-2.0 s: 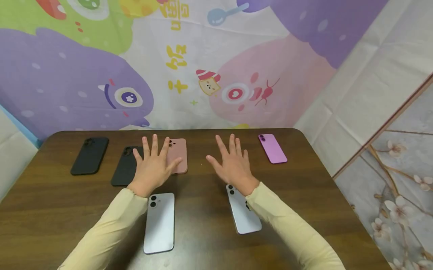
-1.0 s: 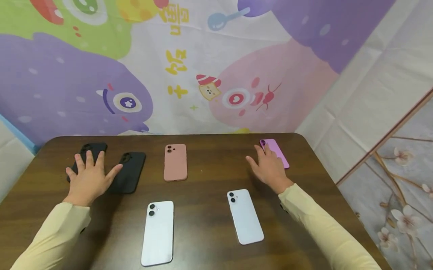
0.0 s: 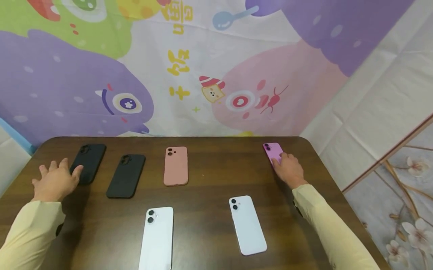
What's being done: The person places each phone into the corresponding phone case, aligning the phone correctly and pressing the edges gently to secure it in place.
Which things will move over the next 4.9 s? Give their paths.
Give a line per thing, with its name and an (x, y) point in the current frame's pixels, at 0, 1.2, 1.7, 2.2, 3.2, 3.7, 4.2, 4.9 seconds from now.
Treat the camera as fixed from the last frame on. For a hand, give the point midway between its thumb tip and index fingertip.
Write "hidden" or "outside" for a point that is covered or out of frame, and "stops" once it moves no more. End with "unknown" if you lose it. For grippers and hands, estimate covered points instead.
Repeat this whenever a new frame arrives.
black phone case: (87, 163) (87, 163) (89, 161) (89, 161) (85, 164) (87, 166) (87, 166) (98, 160)
left hand: (79, 160) (84, 165) (84, 168) (87, 164) (75, 167) (77, 169) (77, 168) (91, 163)

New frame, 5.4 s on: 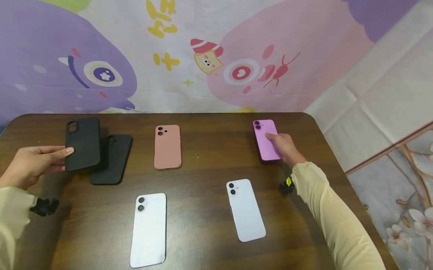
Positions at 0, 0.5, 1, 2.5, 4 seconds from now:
black phone case: (83, 144) (84, 144) (88, 144) (98, 142) (108, 141)
pink-purple phone: (268, 140) (266, 140) (266, 139) (260, 140) (254, 141)
left hand: (74, 146) (79, 146) (81, 147) (94, 145) (102, 146)
right hand: (263, 137) (261, 137) (262, 136) (256, 137) (250, 138)

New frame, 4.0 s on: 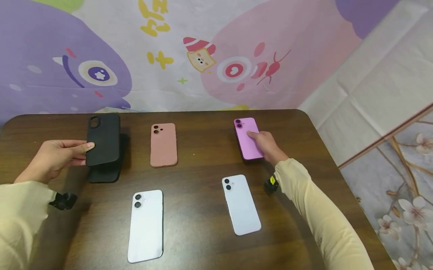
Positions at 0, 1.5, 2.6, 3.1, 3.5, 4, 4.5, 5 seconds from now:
black phone case: (104, 140) (124, 139) (138, 137) (145, 139) (149, 140) (155, 140) (157, 141) (161, 141)
pink-purple phone: (249, 138) (244, 139) (241, 140) (239, 140) (238, 141) (237, 141) (234, 141) (233, 142)
left hand: (98, 144) (118, 143) (131, 140) (138, 141) (141, 142) (147, 142) (150, 143) (153, 143)
right hand: (245, 135) (241, 136) (237, 136) (236, 137) (235, 137) (234, 138) (232, 138) (229, 138)

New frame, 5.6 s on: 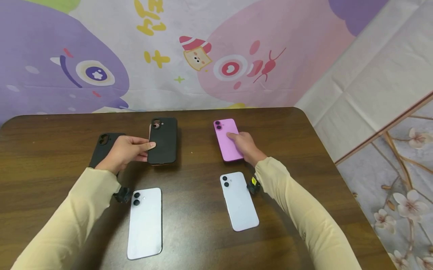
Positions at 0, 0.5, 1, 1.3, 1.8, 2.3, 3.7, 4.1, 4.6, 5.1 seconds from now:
black phone case: (162, 140) (166, 141) (170, 142) (173, 141) (175, 142) (177, 142) (181, 141) (184, 141) (187, 141) (190, 141)
pink-purple phone: (229, 140) (226, 140) (225, 140) (224, 140) (222, 142) (219, 142) (214, 141) (213, 141) stops
left hand: (155, 143) (158, 144) (162, 145) (165, 145) (167, 145) (169, 145) (173, 145) (175, 145) (177, 144) (180, 145)
right hand: (226, 136) (224, 137) (222, 136) (222, 137) (221, 137) (218, 137) (214, 137) (212, 136) (210, 136) (207, 136)

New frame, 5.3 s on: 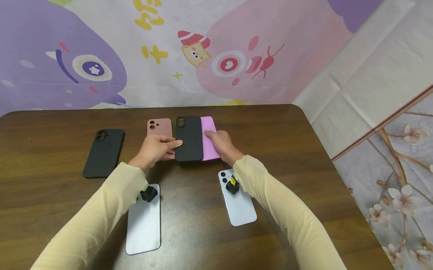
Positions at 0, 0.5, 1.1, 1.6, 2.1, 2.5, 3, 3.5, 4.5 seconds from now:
black phone case: (189, 138) (192, 138) (194, 137) (194, 137) (196, 138) stops
pink-purple phone: (208, 139) (208, 138) (207, 138) (207, 138) (204, 139) (202, 139) (200, 140) stops
left hand: (179, 142) (182, 142) (185, 142) (186, 142) (187, 143) (188, 143) (189, 143) (191, 145) (186, 143)

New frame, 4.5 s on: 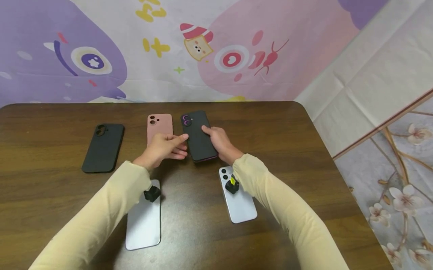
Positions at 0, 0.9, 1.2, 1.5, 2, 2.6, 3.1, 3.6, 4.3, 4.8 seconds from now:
black phone case: (199, 136) (197, 145) (196, 146) (197, 144) (194, 145) (183, 137) (170, 128) (172, 128) (174, 128) (171, 126)
pink-purple phone: (200, 137) (197, 145) (196, 146) (197, 144) (194, 145) (183, 137) (170, 129) (172, 128) (174, 128) (171, 126)
left hand: (187, 140) (178, 136) (177, 138) (180, 139) (189, 149) (178, 142) (169, 134) (171, 133) (172, 133) (179, 130)
right hand: (201, 131) (195, 139) (194, 140) (194, 138) (193, 139) (200, 136) (198, 145) (201, 141) (199, 141) (196, 142)

